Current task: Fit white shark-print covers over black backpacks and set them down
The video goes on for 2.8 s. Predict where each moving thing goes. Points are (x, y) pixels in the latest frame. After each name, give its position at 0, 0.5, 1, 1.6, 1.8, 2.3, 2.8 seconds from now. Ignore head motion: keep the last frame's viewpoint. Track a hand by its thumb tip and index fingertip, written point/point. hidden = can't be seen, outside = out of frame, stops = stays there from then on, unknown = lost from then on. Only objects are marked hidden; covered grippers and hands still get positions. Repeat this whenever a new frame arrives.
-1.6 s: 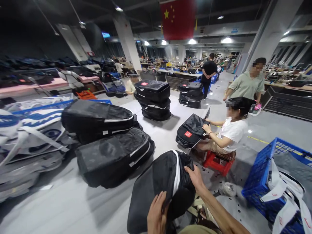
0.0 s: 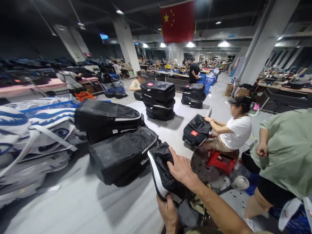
black backpack with white shark-print cover: (167, 172) (173, 167) (171, 167) (170, 166) (171, 167) (166, 172) (170, 185)
right hand: (169, 162)/(170, 146) (173, 155)/(175, 141) (173, 155)/(176, 141) (173, 155)/(175, 141) (173, 155)/(175, 141) (175, 159)/(173, 148) (174, 157)/(169, 148)

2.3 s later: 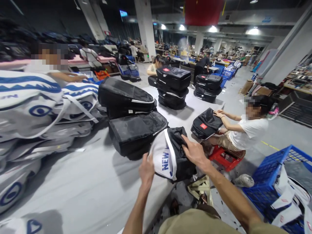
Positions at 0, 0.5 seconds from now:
black backpack with white shark-print cover: (173, 155) (175, 167)
left hand: (150, 158)/(150, 157) (167, 194)/(168, 197)

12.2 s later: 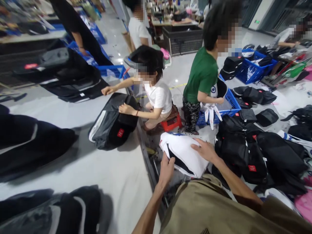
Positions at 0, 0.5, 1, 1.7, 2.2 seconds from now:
left hand: (173, 160)/(172, 150) (178, 163)/(174, 153) (179, 169)/(176, 160) stops
right hand: (191, 146)/(192, 142) (190, 155)/(193, 151) stops

